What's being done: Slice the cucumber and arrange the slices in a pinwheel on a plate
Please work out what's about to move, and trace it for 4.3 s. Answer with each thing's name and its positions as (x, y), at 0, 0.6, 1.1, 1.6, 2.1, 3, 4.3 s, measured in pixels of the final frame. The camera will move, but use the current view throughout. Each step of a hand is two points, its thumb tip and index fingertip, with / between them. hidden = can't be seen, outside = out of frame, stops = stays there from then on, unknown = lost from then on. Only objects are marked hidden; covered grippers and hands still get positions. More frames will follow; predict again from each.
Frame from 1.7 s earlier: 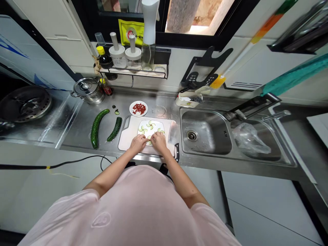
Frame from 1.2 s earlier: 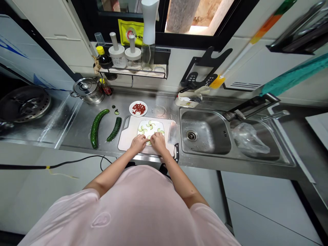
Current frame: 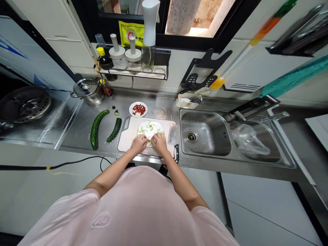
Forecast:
left hand: (146, 142)/(149, 141) (138, 124)/(139, 123) (134, 113)/(134, 114) (136, 112)/(135, 112) (136, 112)/(135, 111) (139, 110)/(139, 110) (148, 126)/(147, 122)
right hand: (152, 139)/(152, 140) (156, 139)/(155, 140) (157, 139)/(156, 139) (158, 139)/(158, 140) (159, 139)/(158, 139) (157, 137)/(156, 138) (149, 125)/(148, 125)

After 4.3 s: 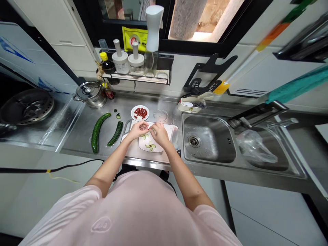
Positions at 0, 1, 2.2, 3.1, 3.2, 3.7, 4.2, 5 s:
left hand: (149, 131)/(149, 127) (139, 132)/(139, 128) (143, 134)/(140, 128) stops
right hand: (150, 130)/(149, 129) (148, 134)/(147, 135) stops

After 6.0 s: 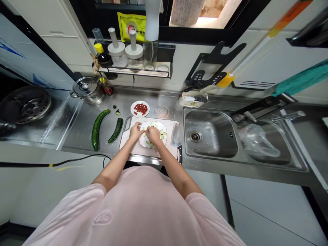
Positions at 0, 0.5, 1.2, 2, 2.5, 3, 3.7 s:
left hand: (144, 131)/(141, 125) (143, 131)/(140, 125) (143, 131)/(141, 125) (143, 130)/(140, 124) (139, 129)/(137, 125) (138, 136)/(137, 133) (141, 140)/(140, 135)
right hand: (147, 131)/(148, 131) (148, 130)/(148, 131) (148, 130)/(148, 130) (148, 130)/(148, 131) (158, 130)/(158, 130) (165, 143)/(168, 140) (164, 143)/(165, 140)

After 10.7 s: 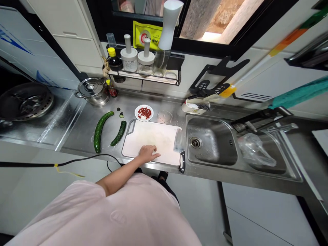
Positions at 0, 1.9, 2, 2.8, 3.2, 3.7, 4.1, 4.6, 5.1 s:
empty white square plate: hidden (244, 209) (238, 195) (176, 131) (169, 122) (167, 117) stops
left hand: (160, 155)/(155, 152) (160, 154)/(156, 152) (160, 153)/(156, 152) (166, 137)/(163, 136) (160, 127)/(158, 127) (159, 123)/(158, 123) (159, 122)/(158, 122) (158, 122)/(154, 119) (157, 124)/(157, 121)

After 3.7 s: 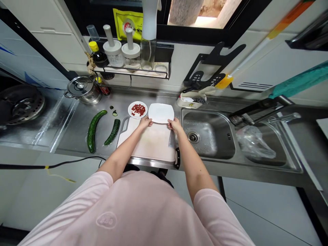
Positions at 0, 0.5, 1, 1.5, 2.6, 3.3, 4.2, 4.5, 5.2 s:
short cut cucumber: (114, 133) (114, 133) (114, 133) (114, 133) (114, 133) (114, 133) (113, 132) (113, 133) (132, 136)
left hand: (153, 119)/(152, 119) (153, 119)/(152, 118) (152, 119)/(149, 116) (152, 120)/(152, 117) (152, 121)/(152, 118) (126, 123)/(125, 120) (118, 130)/(114, 124) (118, 130)/(114, 124) (136, 137)/(137, 127)

